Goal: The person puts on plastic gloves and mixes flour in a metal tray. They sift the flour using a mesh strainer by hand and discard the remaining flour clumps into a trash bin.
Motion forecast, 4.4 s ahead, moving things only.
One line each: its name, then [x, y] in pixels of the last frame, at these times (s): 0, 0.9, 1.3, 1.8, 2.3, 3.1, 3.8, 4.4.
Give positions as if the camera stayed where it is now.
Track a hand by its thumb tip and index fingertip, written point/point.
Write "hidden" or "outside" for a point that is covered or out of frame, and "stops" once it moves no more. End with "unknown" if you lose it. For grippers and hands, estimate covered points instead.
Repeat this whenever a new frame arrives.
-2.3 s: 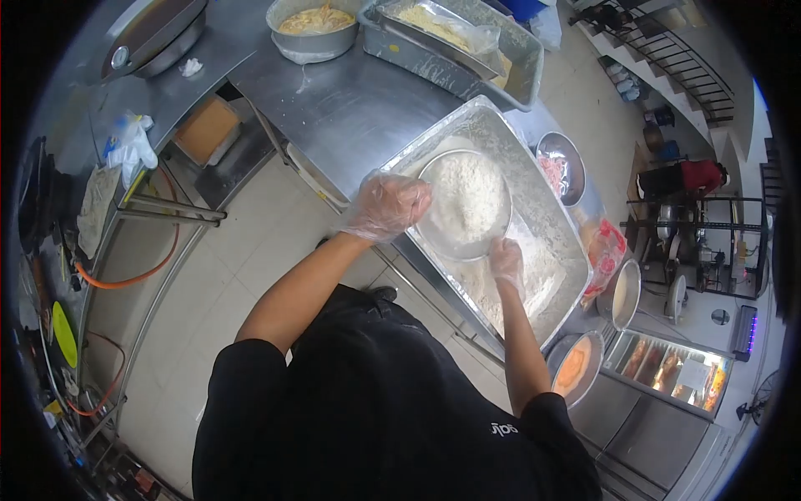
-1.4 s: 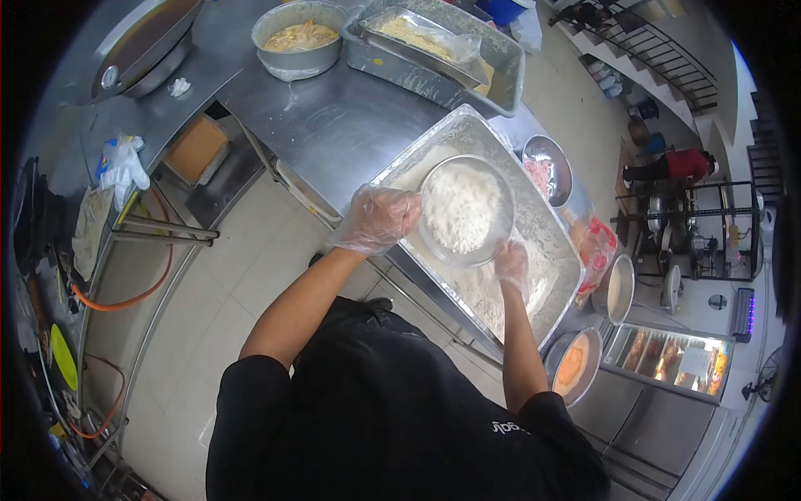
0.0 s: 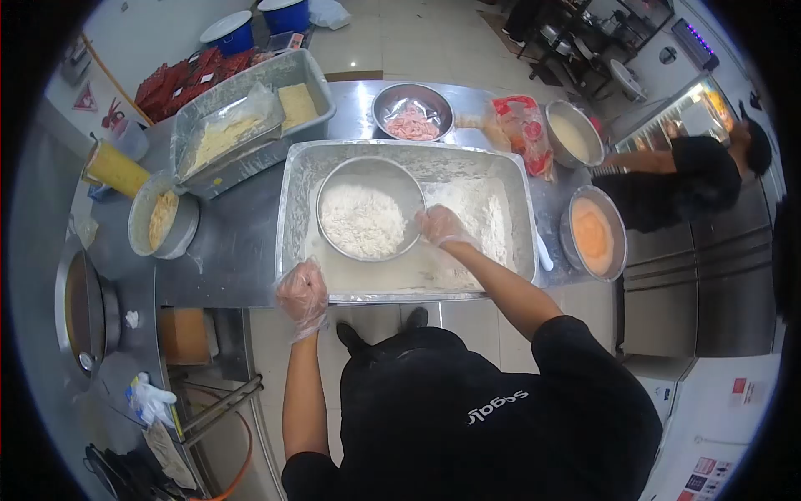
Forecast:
round mesh strainer with red handle: [370, 209] [361, 205] [347, 218] [366, 217] [361, 212] [361, 223] [363, 214] [364, 215]
left hand: [311, 263]/[311, 279] [328, 241]/[321, 239] [390, 217]/[368, 196] [376, 212]/[375, 191] [385, 222]/[373, 217] [367, 209]/[358, 186] [366, 206]/[352, 192] [379, 225]/[381, 204]
right hand: [427, 225]/[428, 226] [412, 216]/[419, 223] [404, 223]/[410, 231] [419, 217]/[425, 226] [410, 222]/[416, 228] [412, 227]/[418, 234] [413, 222]/[420, 229] [416, 222]/[423, 228]

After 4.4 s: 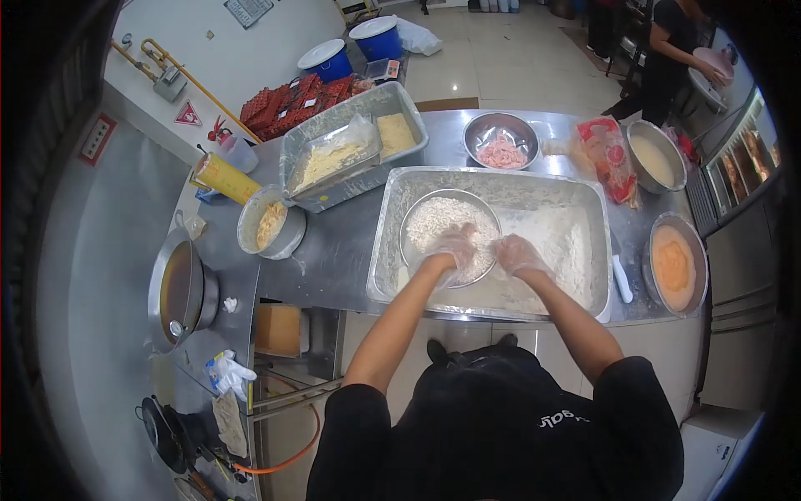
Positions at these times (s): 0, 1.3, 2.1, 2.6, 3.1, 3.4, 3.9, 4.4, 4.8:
round mesh strainer with red handle: [451, 237] [468, 229] [452, 233] [449, 237] [457, 244] [451, 247] [462, 224] [457, 236] [453, 228]
left hand: [466, 247]/[470, 228] [453, 227]/[461, 210] [460, 221]/[452, 204] [470, 244]/[474, 232] [450, 234]/[436, 214] [473, 244]/[463, 224] [457, 225]/[465, 203] [472, 237]/[469, 232] [465, 206]/[451, 191]
right hand: [496, 246]/[504, 252] [511, 237]/[517, 245] [498, 244]/[505, 249] [499, 246]/[502, 250] [501, 248]/[509, 251] [495, 255]/[502, 261] [504, 244]/[511, 248] [497, 252]/[504, 254] [497, 242]/[504, 245]

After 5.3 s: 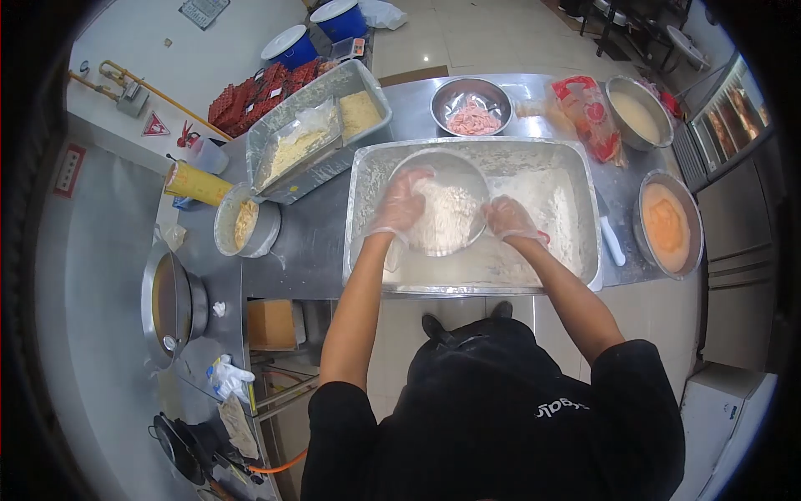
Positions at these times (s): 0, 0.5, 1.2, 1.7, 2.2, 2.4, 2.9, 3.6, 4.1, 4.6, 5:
round mesh strainer with red handle: [438, 203] [423, 221] [446, 201] [429, 223] [447, 215] [445, 202] [436, 202] [456, 193] [433, 227] [438, 220] [429, 211]
left hand: [424, 200]/[431, 178] [464, 225]/[450, 203] [419, 196]/[418, 173] [432, 219]/[426, 196] [418, 204]/[426, 178] [435, 204]/[428, 182] [427, 201]/[422, 177] [419, 188]/[419, 168] [432, 221]/[428, 199] [412, 190]/[409, 169] [459, 226]/[450, 198]
right hand: [487, 206]/[492, 215] [472, 223]/[481, 230] [489, 216]/[495, 218] [477, 223]/[484, 228] [500, 210]/[503, 212] [493, 212]/[500, 213] [491, 210]/[496, 218] [505, 208]/[510, 216] [482, 232]/[488, 232] [487, 211]/[498, 219] [477, 218]/[485, 221]

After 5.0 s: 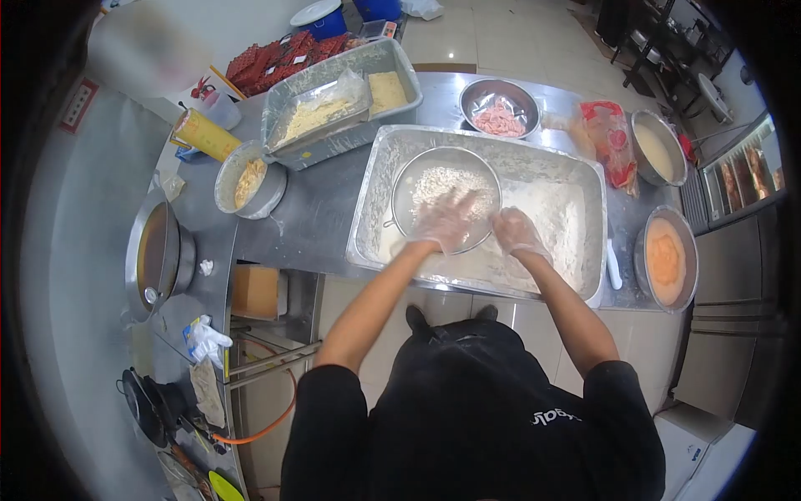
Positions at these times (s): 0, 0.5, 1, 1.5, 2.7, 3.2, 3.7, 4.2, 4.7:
round mesh strainer with red handle: [446, 200] [446, 191] [444, 213] [453, 197] [427, 179] stops
left hand: [473, 220]/[468, 191] [452, 182]/[466, 166] [472, 230]/[469, 201] [434, 186]/[436, 159] [366, 154]/[363, 144] [466, 167]/[467, 158] [576, 238]/[566, 258] [542, 223]/[565, 227] [467, 140]/[486, 143]
right hand: [493, 216]/[499, 220] [494, 218]/[500, 224] [491, 230]/[495, 236] [495, 221]/[494, 226] [431, 234]/[433, 238] [479, 222]/[485, 226] [540, 226]/[550, 217] [546, 236]/[559, 231] [480, 149]/[489, 137]

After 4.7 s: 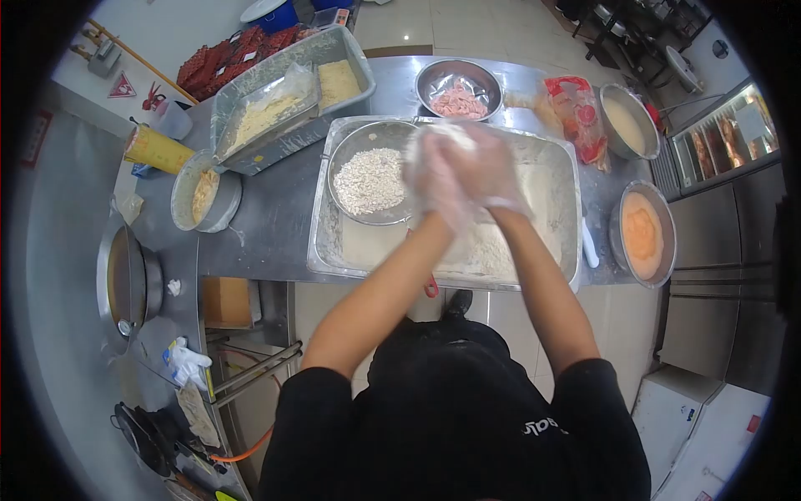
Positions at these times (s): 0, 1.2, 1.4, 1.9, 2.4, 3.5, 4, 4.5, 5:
round mesh strainer with red handle: [378, 173] [378, 173] [378, 173] [378, 173] [378, 173] [416, 181] [412, 195] [410, 207] [414, 186]
left hand: [425, 131]/[447, 132] [502, 238]/[490, 239] [520, 227]/[517, 250] [515, 215]/[542, 227] [384, 128]/[416, 137] [345, 191]/[331, 179] [350, 203]/[339, 193] [332, 223]/[332, 227] [334, 223]/[335, 233]
right hand: [441, 141]/[449, 126] [515, 177]/[516, 178] [521, 209]/[525, 209] [519, 231]/[524, 224] [402, 144]/[413, 135] [463, 205]/[472, 213] [464, 193]/[471, 197] [459, 193]/[466, 195] [462, 187]/[468, 188]

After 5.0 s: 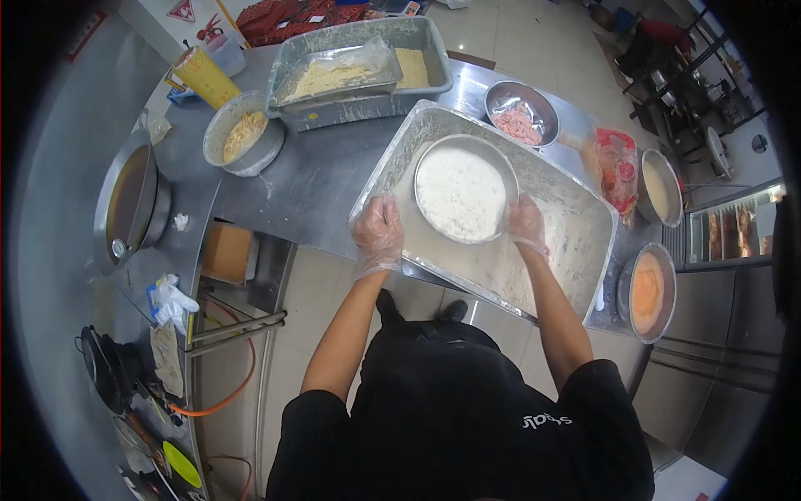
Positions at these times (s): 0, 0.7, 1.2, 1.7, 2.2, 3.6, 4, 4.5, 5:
round mesh strainer with red handle: [466, 189] [468, 189] [461, 202] [471, 186] [460, 188] [462, 199] [462, 188] [460, 195] [451, 205]
left hand: [392, 200]/[387, 209] [391, 203]/[386, 211] [390, 202]/[385, 213] [388, 206]/[387, 209] [387, 206]/[384, 214] [384, 206]/[383, 209] [385, 206]/[386, 211] [392, 224]/[386, 235] [393, 244]/[385, 255]

